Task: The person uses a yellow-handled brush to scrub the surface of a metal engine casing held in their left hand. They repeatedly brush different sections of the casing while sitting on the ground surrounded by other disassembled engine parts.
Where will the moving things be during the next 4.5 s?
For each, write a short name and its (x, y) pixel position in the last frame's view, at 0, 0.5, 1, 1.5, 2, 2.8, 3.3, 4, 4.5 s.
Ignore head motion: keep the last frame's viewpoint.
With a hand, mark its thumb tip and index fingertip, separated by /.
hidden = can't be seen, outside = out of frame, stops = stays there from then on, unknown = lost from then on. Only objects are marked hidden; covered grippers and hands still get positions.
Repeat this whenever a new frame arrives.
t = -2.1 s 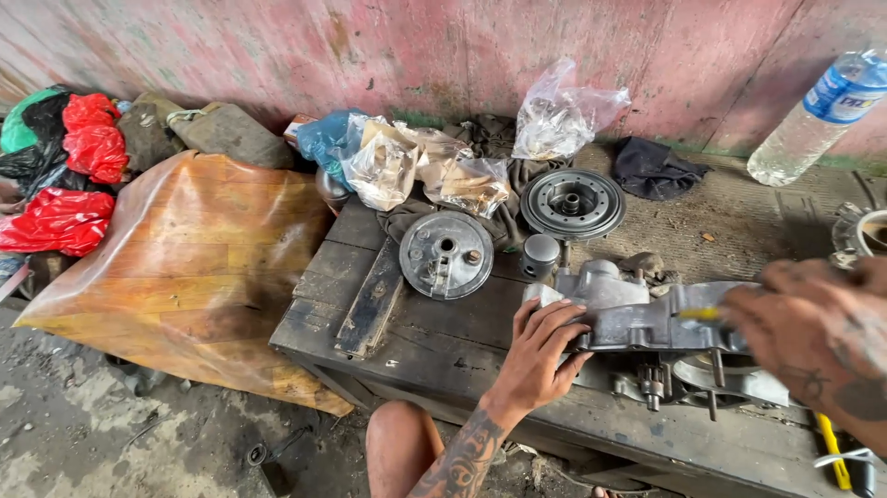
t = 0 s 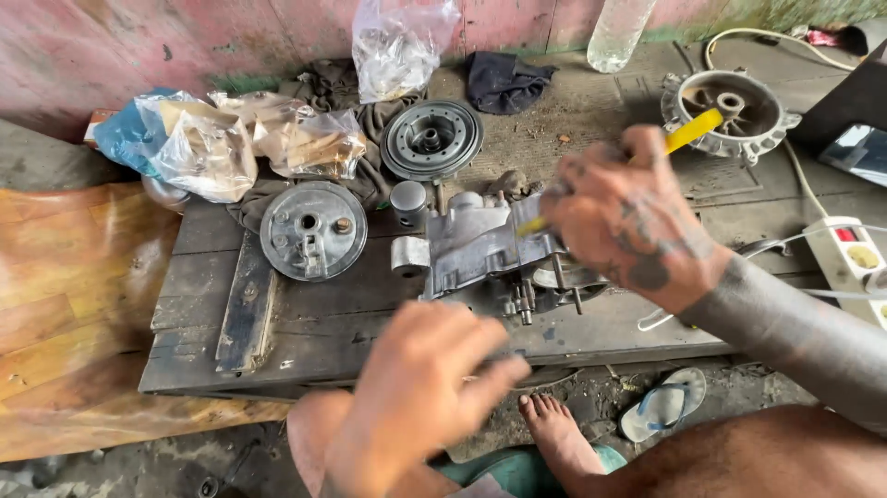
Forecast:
yellow-handled wire brush: (619, 173) (600, 164) (580, 176) (604, 163) (651, 143) (662, 162) (682, 157) (657, 188) (660, 196)
silver metal engine casing: (510, 243) (510, 246) (505, 249) (506, 241) (523, 238) (530, 234) stops
left hand: (527, 365)/(492, 347) (469, 291)/(444, 250) (438, 276)/(439, 256) (436, 274)/(439, 255) (431, 276)/(440, 253) (432, 285)/(441, 252) (432, 285)/(441, 253) stops
right hand: (574, 230)/(550, 231) (557, 221)/(545, 228) (541, 210)/(552, 224) (546, 214)/(570, 210) (590, 184)/(608, 183) (621, 190)/(626, 184) (659, 162)/(666, 169) (641, 175)/(668, 186) (643, 183)/(667, 188)

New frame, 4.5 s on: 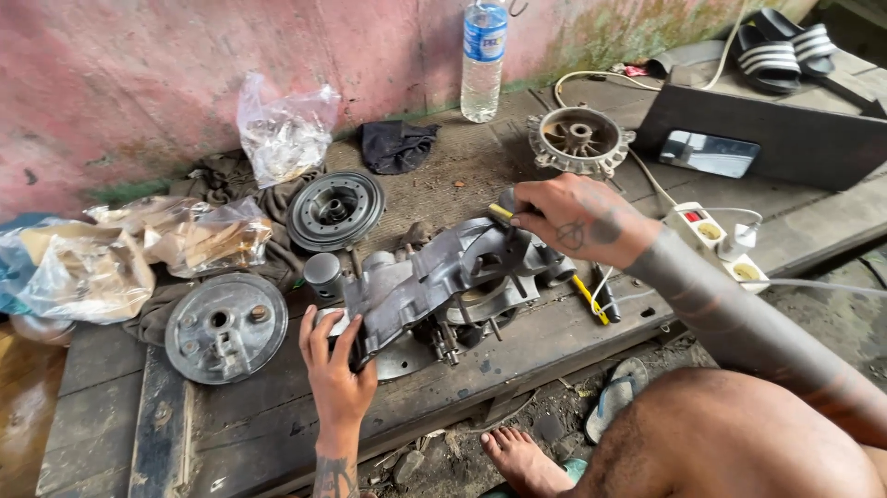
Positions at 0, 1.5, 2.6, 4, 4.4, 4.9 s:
yellow-handled wire brush: (534, 227) (562, 243) (540, 245) (536, 186) (538, 209) (540, 204)
right hand: (517, 219)/(537, 220) (550, 232)/(552, 244) (532, 232)/(546, 241) (498, 220)/(490, 214) (487, 230)/(486, 228) (494, 224)/(489, 219)

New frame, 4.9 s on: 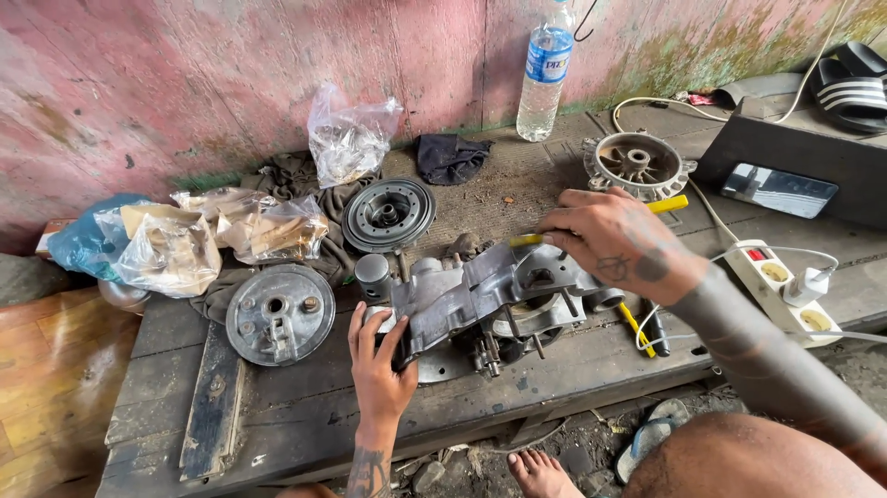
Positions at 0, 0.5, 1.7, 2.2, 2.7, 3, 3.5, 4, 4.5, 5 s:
yellow-handled wire brush: (599, 221) (594, 225) (603, 221) (612, 186) (578, 235) (568, 204) (521, 222) (549, 208) (564, 212) (611, 172)
right hand: (550, 237)/(544, 232) (544, 243)/(540, 238) (548, 240)/(541, 236) (559, 205)/(547, 194) (536, 247)/(526, 239) (522, 247)/(503, 249) (479, 248)/(473, 250) (503, 239)/(501, 241) (515, 235)/(517, 244) (561, 205)/(554, 203)

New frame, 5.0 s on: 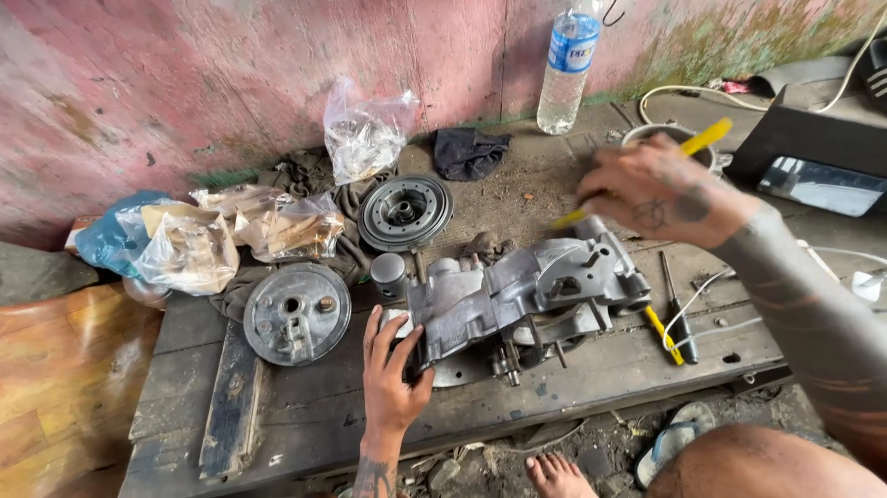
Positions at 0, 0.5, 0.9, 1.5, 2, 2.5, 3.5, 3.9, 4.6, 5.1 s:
yellow-handled wire brush: (643, 174) (633, 226) (616, 223) (609, 228) (598, 209) (587, 232) (610, 218) (609, 230) (637, 211) (654, 216)
right hand: (587, 209)/(580, 207) (573, 245)/(572, 243) (564, 246)/(559, 240) (554, 249)/(543, 241) (543, 244)/(538, 244) (533, 259)/(524, 264) (557, 256)/(545, 246) (557, 263)/(550, 257) (591, 235)/(578, 222) (613, 239)/(603, 233)

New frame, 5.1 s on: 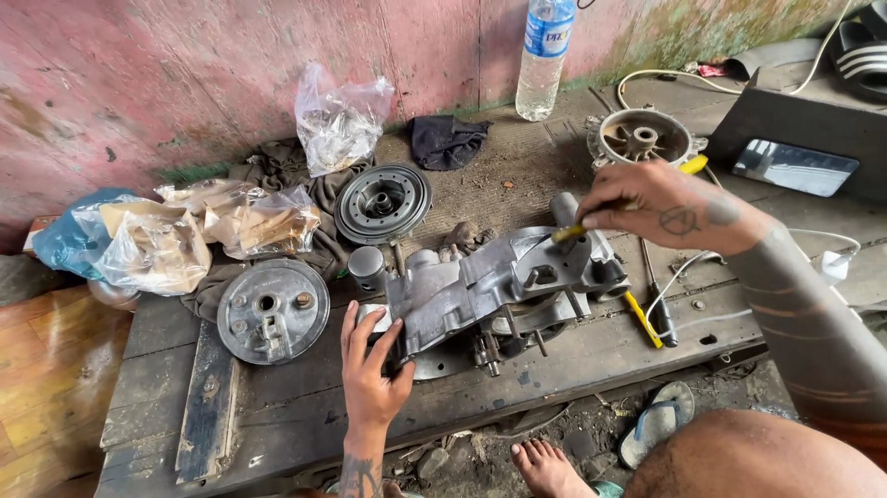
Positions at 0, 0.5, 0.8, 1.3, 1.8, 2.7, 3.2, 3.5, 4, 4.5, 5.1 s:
yellow-handled wire brush: (629, 199) (632, 298) (632, 302) (638, 309) (639, 309) (718, 192) (669, 236) (639, 240) (644, 234) (656, 244) (688, 221)
silver metal engine casing: (484, 285) (483, 282) (483, 280) (484, 285) (484, 281) (486, 280) (492, 282) (507, 272) stops
left hand: (406, 353)/(402, 322) (406, 353)/(401, 322) (405, 351)/(401, 322) (408, 352)/(400, 322) (407, 352)/(401, 321) (398, 354)/(398, 324) (408, 361)/(397, 322) (446, 335)/(413, 270) (500, 327)/(455, 248) stops
right hand: (588, 224)/(579, 218) (595, 257)/(609, 274) (593, 256)/(606, 273) (595, 257)/(616, 275) (595, 259)/(613, 278) (713, 194)/(697, 186) (669, 246)/(644, 222) (603, 262)/(577, 246) (626, 256)/(580, 254) (626, 262)/(592, 247) (632, 241)/(631, 232)

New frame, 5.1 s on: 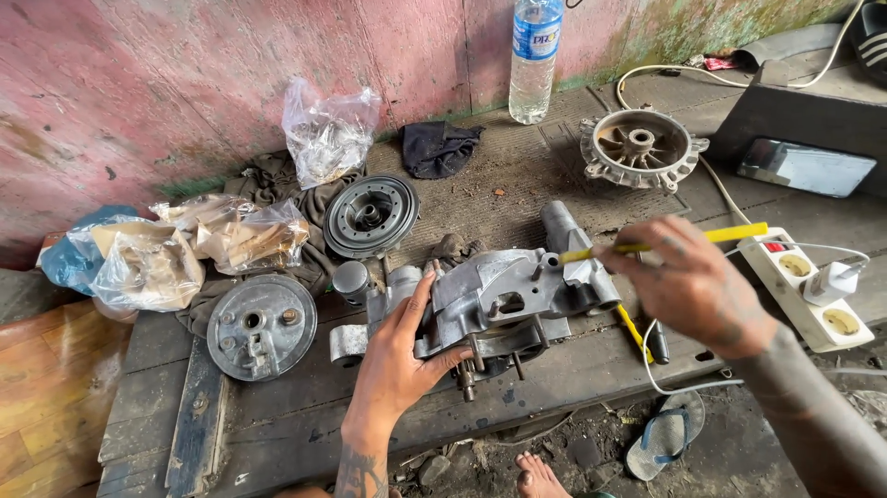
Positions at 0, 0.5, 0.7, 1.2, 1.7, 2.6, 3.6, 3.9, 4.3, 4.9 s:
yellow-handled wire brush: (663, 243) (632, 286) (621, 292) (623, 305) (627, 311) (625, 325) (622, 268) (588, 240) (563, 236) (557, 242)
right hand: (606, 264)/(604, 255) (596, 301)/(555, 261) (598, 306)/(556, 266) (589, 303)/(557, 266) (580, 304)/(557, 266) (578, 308)/(560, 270) (578, 268)/(550, 257) (563, 257)/(543, 254) (552, 254)/(531, 253) (554, 252)/(531, 253)

